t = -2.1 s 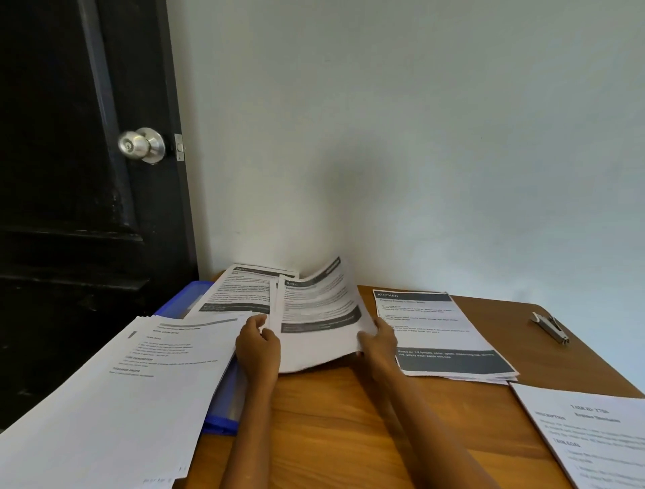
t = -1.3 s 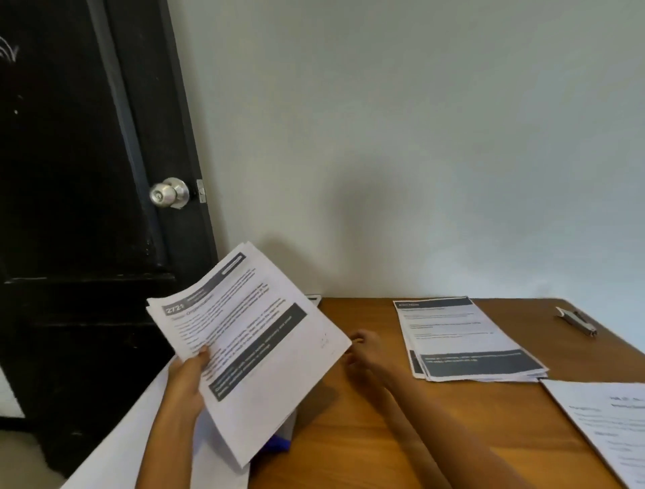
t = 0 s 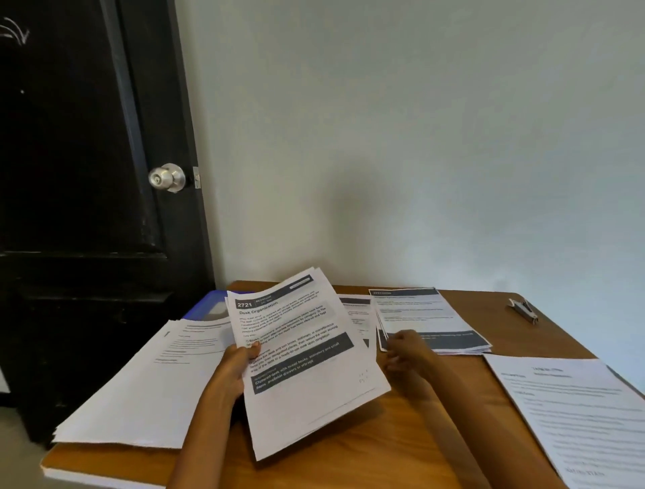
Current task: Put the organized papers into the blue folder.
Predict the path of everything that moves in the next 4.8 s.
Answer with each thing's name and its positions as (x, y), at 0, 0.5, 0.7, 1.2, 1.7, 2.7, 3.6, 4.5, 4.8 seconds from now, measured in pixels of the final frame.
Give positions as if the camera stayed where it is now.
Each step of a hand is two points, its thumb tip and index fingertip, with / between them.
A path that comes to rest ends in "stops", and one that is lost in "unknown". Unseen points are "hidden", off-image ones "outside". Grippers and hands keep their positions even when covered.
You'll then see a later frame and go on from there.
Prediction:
paper stack headed 2721 Desk Organization: (300, 355) (297, 363) (310, 370) (331, 404) (360, 427) (351, 461) (353, 471) stops
printed sheets with dark banners: (356, 318) (357, 327) (369, 337) (365, 357) (406, 382) (425, 454) stops
left hand: (261, 347)/(265, 343) (254, 350)/(259, 344) (268, 355)/(271, 348) (287, 390)/(286, 389) (335, 378)/(323, 348) (367, 376)/(360, 359) (365, 371)/(361, 361) stops
right hand: (382, 345)/(386, 344) (366, 369)/(362, 357) (382, 381)/(376, 377) (394, 383)/(398, 377) (433, 428)/(413, 396) (382, 372)/(370, 352) (372, 364)/(378, 337) (370, 359)/(367, 324) (380, 370)/(375, 334)

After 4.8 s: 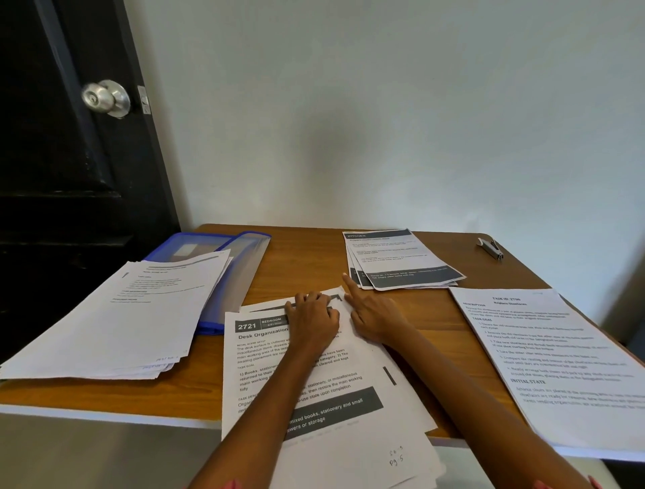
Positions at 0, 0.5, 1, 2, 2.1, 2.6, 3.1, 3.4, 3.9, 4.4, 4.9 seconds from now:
paper stack headed 2721 Desk Organization: (319, 395) (320, 395) (319, 398) (336, 402) (345, 385) (371, 286) (361, 281) (357, 294) (378, 383) (379, 387) (414, 371)
left hand: (332, 303)/(328, 296) (331, 302)/(328, 294) (313, 296)/(315, 286) (295, 339)/(254, 319) (292, 314)/(271, 316) (292, 186)/(265, 164) (287, 227)/(285, 220) (281, 221)/(286, 225) (316, 316)/(322, 323) (333, 331)/(328, 308) (354, 319)/(358, 322)
right hand: (349, 303)/(344, 269) (342, 297)/(340, 269) (380, 308)/(386, 282) (361, 346)/(357, 330) (367, 318)/(369, 305) (409, 196)/(419, 180) (409, 217)/(406, 210) (434, 178)/(427, 188) (431, 281)/(422, 285) (427, 318)/(416, 321) (418, 305)/(415, 302)

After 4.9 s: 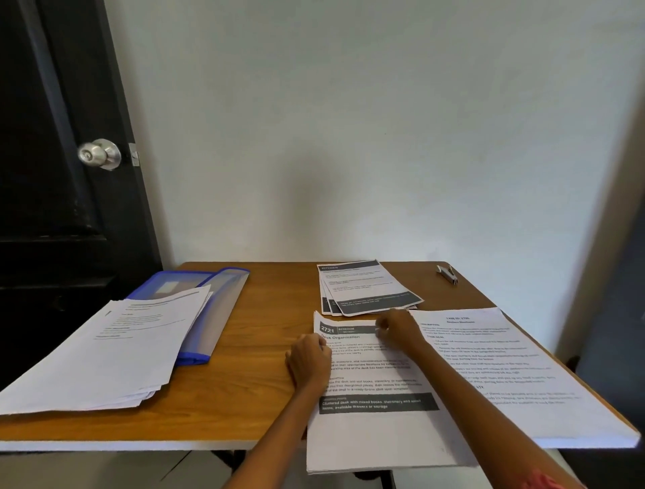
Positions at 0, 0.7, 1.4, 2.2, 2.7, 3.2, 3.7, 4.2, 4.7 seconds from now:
paper stack headed 2721 Desk Organization: (375, 385) (369, 377) (368, 369) stops
stack of white papers with thin gray header: (111, 350) (111, 350) (111, 350) (111, 350) (111, 350) (111, 350) (122, 349) (177, 321) (235, 280)
left hand: (323, 342)/(326, 344) (333, 324)/(314, 302) (335, 319)/(318, 299) (334, 317)/(320, 304) (333, 316)/(320, 307) (218, 295)/(225, 292) (130, 348)/(113, 340) (117, 319)/(70, 325) (174, 262)/(165, 259)
right hand: (379, 326)/(377, 325) (346, 324)/(350, 313) (344, 315)/(339, 296) (340, 314)/(341, 308) (339, 313)/(340, 304) (257, 312)/(253, 305) (169, 338)/(179, 331) (217, 314)/(214, 298) (268, 268)/(286, 253)

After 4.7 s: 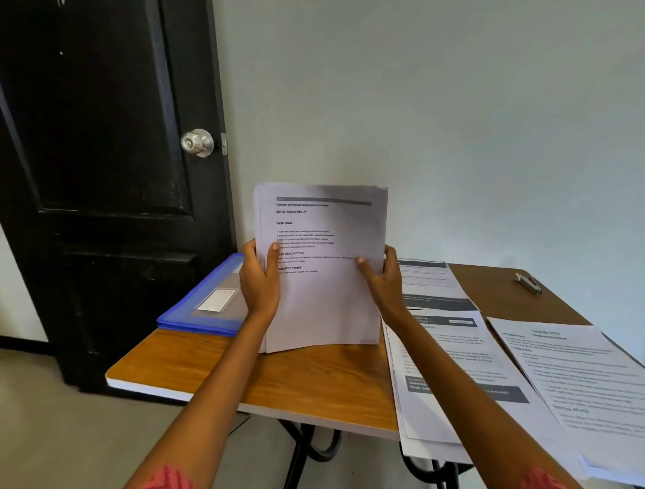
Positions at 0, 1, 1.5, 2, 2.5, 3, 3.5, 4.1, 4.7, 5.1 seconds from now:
stack of white papers with thin gray header: (321, 267) (336, 277) (357, 294) (368, 305) (369, 299) (361, 297) stops
left hand: (273, 245)/(262, 241) (287, 284)/(288, 284) (329, 286)/(328, 282) (337, 288)/(342, 288) (342, 295)/(326, 274) (336, 297)/(316, 272) (335, 294)/(326, 284) stops
right hand: (357, 258)/(371, 246) (375, 296)/(378, 282) (407, 296)/(407, 293) (420, 304)/(415, 299) (426, 294)/(419, 293) (421, 300)/(412, 288) (421, 300)/(419, 291) (434, 290)/(432, 288) (421, 301)/(421, 286) (428, 293)/(425, 297)

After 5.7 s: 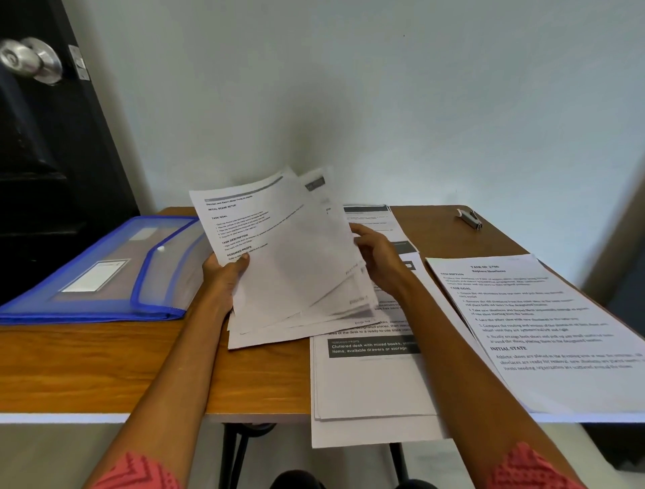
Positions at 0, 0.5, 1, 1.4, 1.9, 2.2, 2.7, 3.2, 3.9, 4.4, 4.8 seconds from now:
stack of white papers with thin gray header: (286, 257) (284, 252) (285, 255) (292, 263) (294, 259) (287, 274) (287, 279) (290, 327) (286, 265) (276, 268) (273, 262)
single white sheet with thin gray header: hidden hidden hidden hidden hidden (356, 209) (396, 196) (303, 236) (279, 247) (261, 248) (256, 240)
left hand: (250, 256)/(238, 244) (247, 253)/(235, 242) (245, 258)/(234, 246) (254, 259)/(237, 241) (256, 261)/(245, 245) (253, 266)/(245, 250) (252, 273)/(252, 257) (233, 236)/(247, 249) (229, 258)/(229, 254) (209, 255)/(208, 250) (209, 252)/(207, 246)
right hand: (356, 242)/(338, 231) (351, 251)/(351, 239) (358, 233)/(355, 232) (356, 237)/(352, 237) (353, 237)/(345, 239) (399, 221)/(392, 224) (430, 225)/(425, 226) (357, 235)/(348, 230) (357, 265)/(352, 255) (354, 293)/(351, 269) (360, 275)/(364, 268)

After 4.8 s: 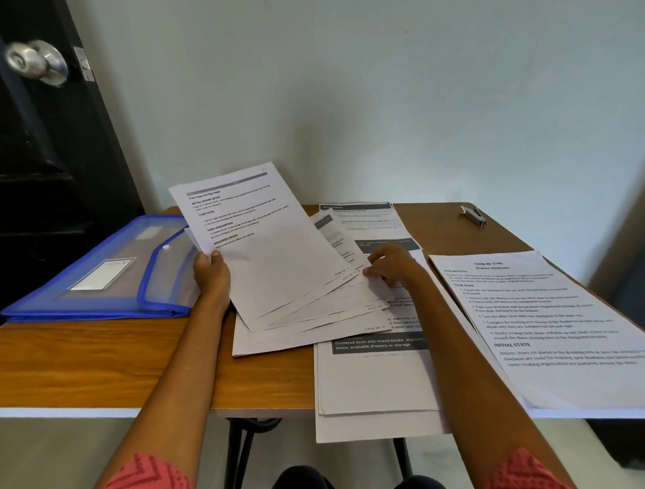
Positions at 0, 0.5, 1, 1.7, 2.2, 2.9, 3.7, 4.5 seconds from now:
stack of white papers with thin gray header: (277, 260) (293, 270) (277, 250) (279, 252) (280, 254) (290, 267) (284, 264) (283, 263)
single white sheet with thin gray header: (260, 238) (287, 246) (266, 222) (267, 217) (268, 219) (282, 249) (277, 246) (276, 244)
Dehumidifier Box Replacement sheet: (341, 247) (382, 186) (389, 173) (384, 162) (345, 183) hidden hidden hidden
left hand: (213, 251)/(212, 244) (238, 254)/(243, 251) (216, 239)/(218, 234) (218, 242)/(219, 236) (218, 240)/(219, 235) (233, 253)/(224, 243) stops
right hand: (364, 272)/(368, 265) (432, 213)/(429, 211) (434, 216)/(430, 216) (420, 210)/(416, 208) (382, 221)/(377, 217) (359, 271)/(371, 270) (360, 274)/(359, 269) (359, 268)/(364, 265)

